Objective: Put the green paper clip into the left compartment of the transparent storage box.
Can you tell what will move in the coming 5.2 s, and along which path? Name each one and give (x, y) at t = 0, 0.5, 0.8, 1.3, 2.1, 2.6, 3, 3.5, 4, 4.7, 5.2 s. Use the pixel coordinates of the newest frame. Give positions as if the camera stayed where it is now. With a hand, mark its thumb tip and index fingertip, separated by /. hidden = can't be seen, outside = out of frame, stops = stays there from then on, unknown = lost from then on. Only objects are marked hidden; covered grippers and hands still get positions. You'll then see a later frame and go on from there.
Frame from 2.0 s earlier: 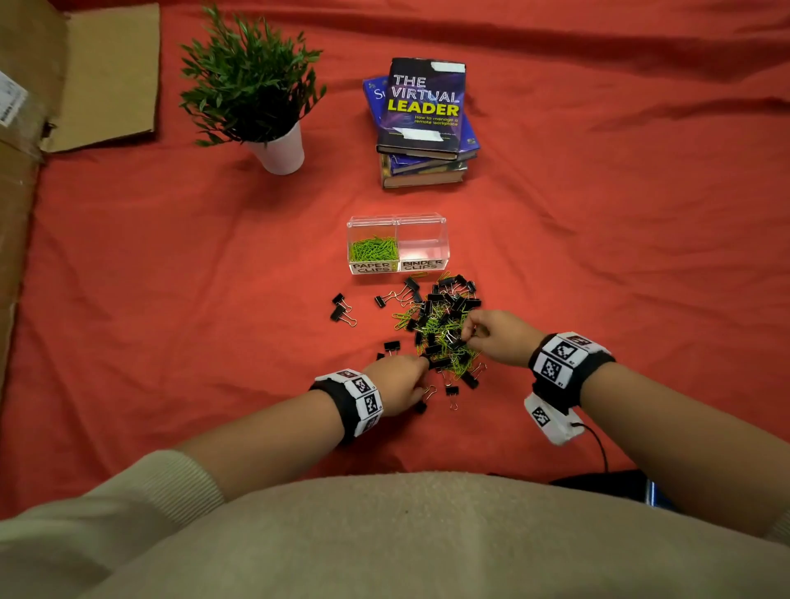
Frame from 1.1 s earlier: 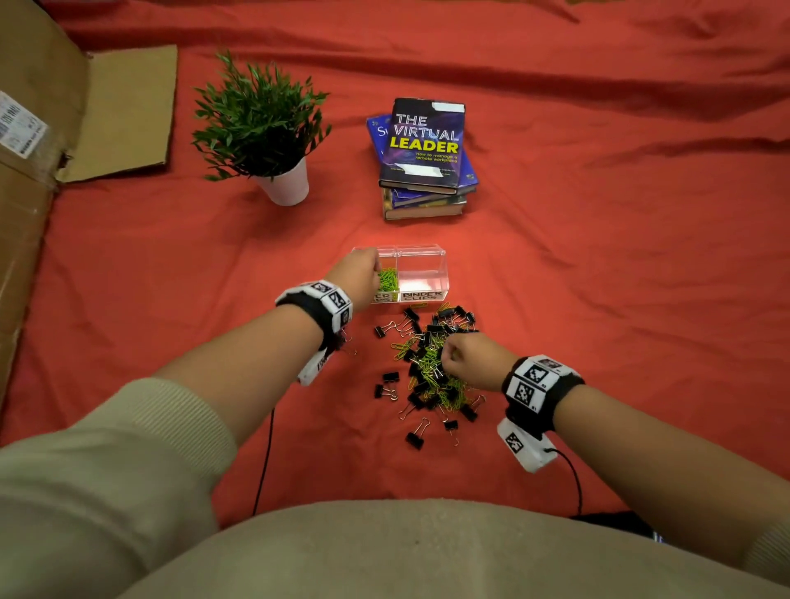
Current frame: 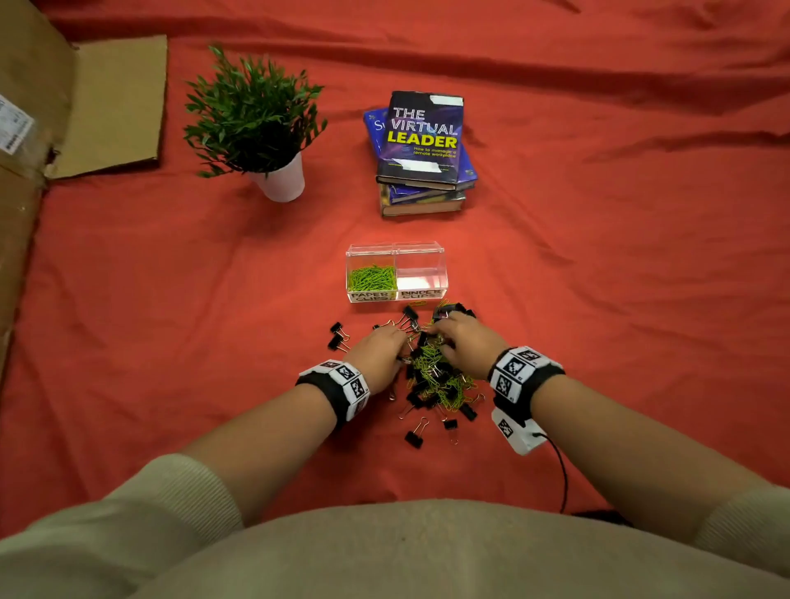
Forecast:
small bunch of green paper clips: hidden hidden hidden (434, 323) hidden hidden (426, 328) (368, 268) hidden hidden hidden
left hand: (396, 360)/(401, 351) (366, 343)/(370, 337) (388, 352)/(392, 343) (378, 337)/(389, 331) (388, 341)/(374, 337) (400, 347)/(405, 336) (384, 343)/(387, 334) (363, 340)/(360, 339) (373, 270)/(381, 268) (396, 367)/(392, 356) (436, 384)/(425, 370)
right hand: (446, 347)/(430, 331) (421, 358)/(426, 336) (430, 356)/(435, 353) (437, 330)/(434, 325) (437, 332)/(433, 324) (409, 367)/(417, 359) (409, 341)/(419, 352) (372, 275)/(371, 274) (442, 339)/(429, 346) (459, 360)/(458, 359) (459, 360)/(459, 351)

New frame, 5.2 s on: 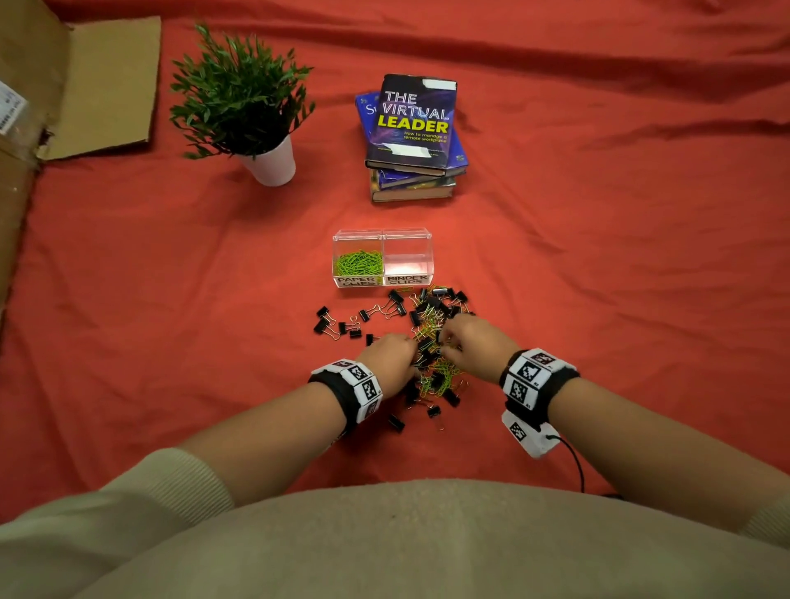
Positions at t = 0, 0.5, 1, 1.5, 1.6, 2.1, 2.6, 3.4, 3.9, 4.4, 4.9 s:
small bunch of green paper clips: hidden hidden (436, 325) (444, 342) (446, 345) (454, 361) (427, 340) hidden hidden hidden hidden
left hand: (419, 369)/(409, 356) (387, 343)/(391, 343) (376, 324)/(391, 333) (408, 330)/(398, 340) (408, 342)/(400, 342) (407, 348)/(401, 345) (393, 352)/(387, 349) (337, 279)/(340, 282) (377, 279)/(376, 276) (397, 378)/(388, 361) (381, 378)/(371, 369)
right hand: (441, 346)/(443, 337) (433, 370)/(428, 357) (437, 337)/(436, 331) (455, 326)/(455, 333) (464, 329)/(471, 340) (450, 368)/(456, 352) (429, 347)/(431, 346) (381, 250)/(367, 248) (425, 345)/(408, 338) (429, 341)/(424, 335) (422, 341)/(412, 332)

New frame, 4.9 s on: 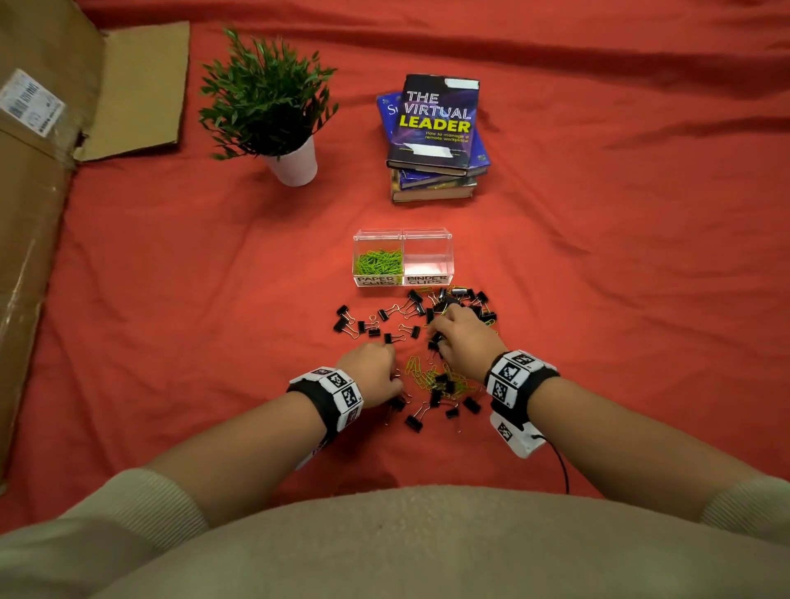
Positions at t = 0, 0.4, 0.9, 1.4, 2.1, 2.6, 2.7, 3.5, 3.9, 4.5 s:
small bunch of green paper clips: hidden (455, 382) (444, 383) (423, 333) (390, 256) hidden hidden hidden hidden hidden
left hand: (399, 377)/(390, 369) (423, 364)/(412, 347) (420, 382)/(420, 359) (405, 367)/(416, 361) (395, 370)/(411, 352) (376, 276)/(383, 275) (370, 253)/(379, 252) (439, 401)/(428, 382) (434, 390)/(423, 368) (419, 380)/(412, 366)
right hand: (442, 341)/(431, 333) (455, 346)/(445, 344) (455, 390)/(439, 359) (453, 380)/(440, 365) (394, 261)/(396, 264) (415, 264)/(402, 265) (427, 309)/(414, 313) (453, 388)/(448, 383) (460, 373)/(452, 367) (429, 396)/(434, 367)

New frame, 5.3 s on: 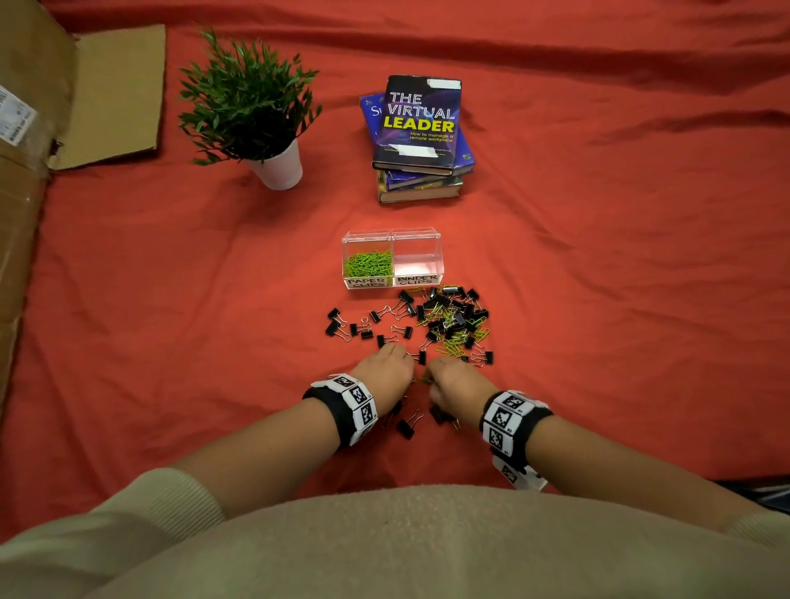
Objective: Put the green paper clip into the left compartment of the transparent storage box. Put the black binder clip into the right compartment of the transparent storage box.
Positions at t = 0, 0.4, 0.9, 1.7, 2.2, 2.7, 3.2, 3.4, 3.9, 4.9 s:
small bunch of green paper clips: hidden (466, 336) (448, 348) (477, 338) (495, 332) (484, 330) (473, 327) (469, 325) (372, 251) hidden
left hand: (398, 372)/(405, 359) (408, 361)/(413, 355) (443, 386)/(446, 376) (404, 327)/(418, 331) (447, 364)/(443, 348) (425, 360)/(436, 348) (426, 358)/(434, 345) (428, 362)/(429, 349) (399, 352)/(398, 340) (415, 303)/(422, 296)
right hand: (438, 384)/(432, 378) (473, 340)/(461, 337) (455, 339)/(460, 342) (440, 363)/(440, 364) (495, 328)/(474, 322) (490, 338)/(481, 329) (470, 345)/(474, 343) (459, 331)/(466, 337) (372, 253)/(374, 255) (468, 328)/(456, 306)

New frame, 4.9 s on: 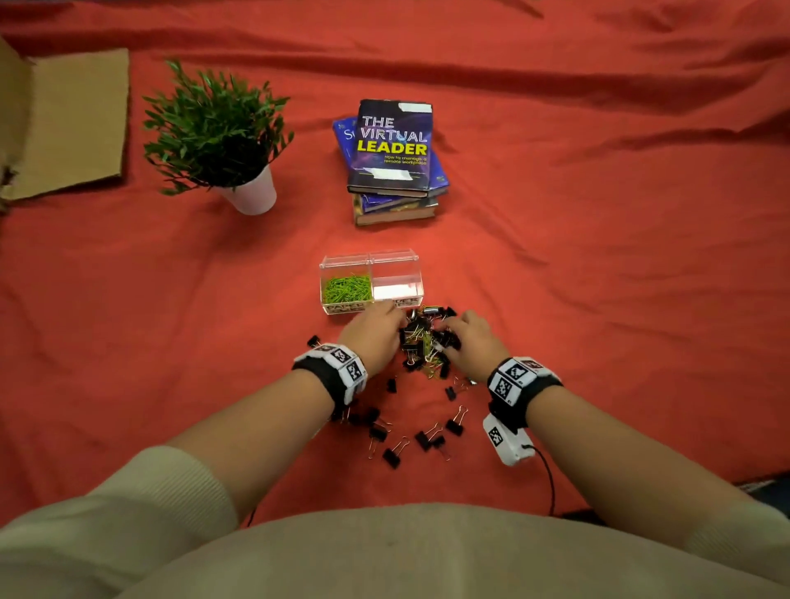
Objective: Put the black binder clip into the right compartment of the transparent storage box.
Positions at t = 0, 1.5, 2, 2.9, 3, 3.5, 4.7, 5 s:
black binder clip: hidden hidden hidden (424, 329) (427, 333) (441, 321) stops
black binder clip: hidden hidden hidden hidden hidden hidden (448, 347) (461, 323)
left hand: (396, 327)/(402, 319) (382, 360)/(390, 350) (386, 335)/(396, 322) (409, 324)/(409, 319) (417, 327)/(412, 320) (416, 334)/(412, 332) (416, 350)/(415, 334) (401, 344)/(399, 343)
right hand: (450, 350)/(437, 328) (447, 317)/(443, 312) (441, 323)/(445, 315) (430, 335)/(431, 330) (431, 338)/(436, 335) (442, 324)/(452, 320) (450, 338)/(449, 336) (460, 326)/(452, 320)

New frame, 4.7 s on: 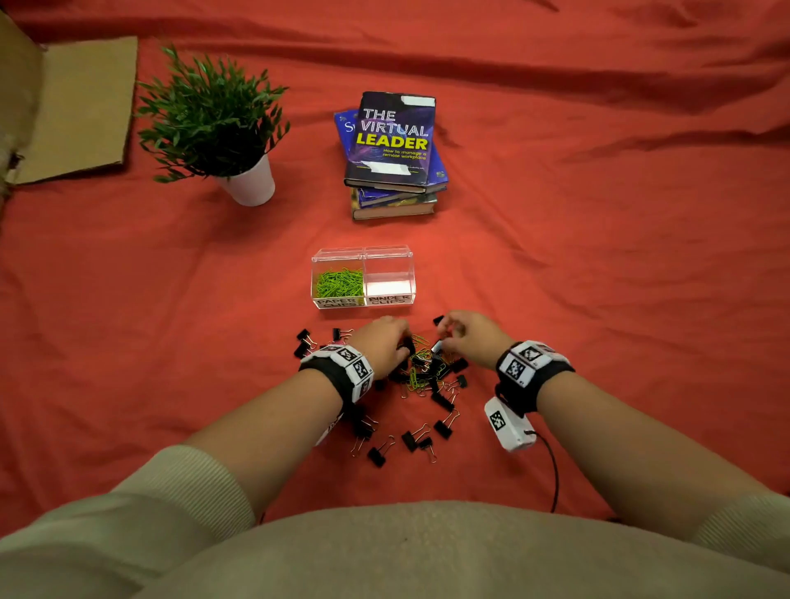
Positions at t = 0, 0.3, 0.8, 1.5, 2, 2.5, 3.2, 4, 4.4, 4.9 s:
small bunch of green paper clips: (418, 341) (418, 341) (418, 341) (408, 352) (395, 317) (317, 278) hidden hidden hidden hidden
black binder clip: (438, 347) (453, 323) stops
left hand: (406, 349)/(406, 332) (390, 342)/(389, 341) (385, 340)/(377, 336) (384, 340)/(388, 328) (363, 329)/(361, 330) (307, 309)/(312, 314) (345, 293)/(351, 286) (373, 343)/(380, 336) (411, 373)/(405, 363) (387, 328)/(379, 331)
right hand: (441, 338)/(440, 336) (453, 326)/(445, 320) (422, 361)/(421, 334) (411, 355)/(420, 341) (403, 323)/(408, 336) (339, 285)/(333, 289) (399, 344)/(404, 341) (452, 348)/(452, 353) (447, 351)/(449, 349) (456, 336)/(444, 344)

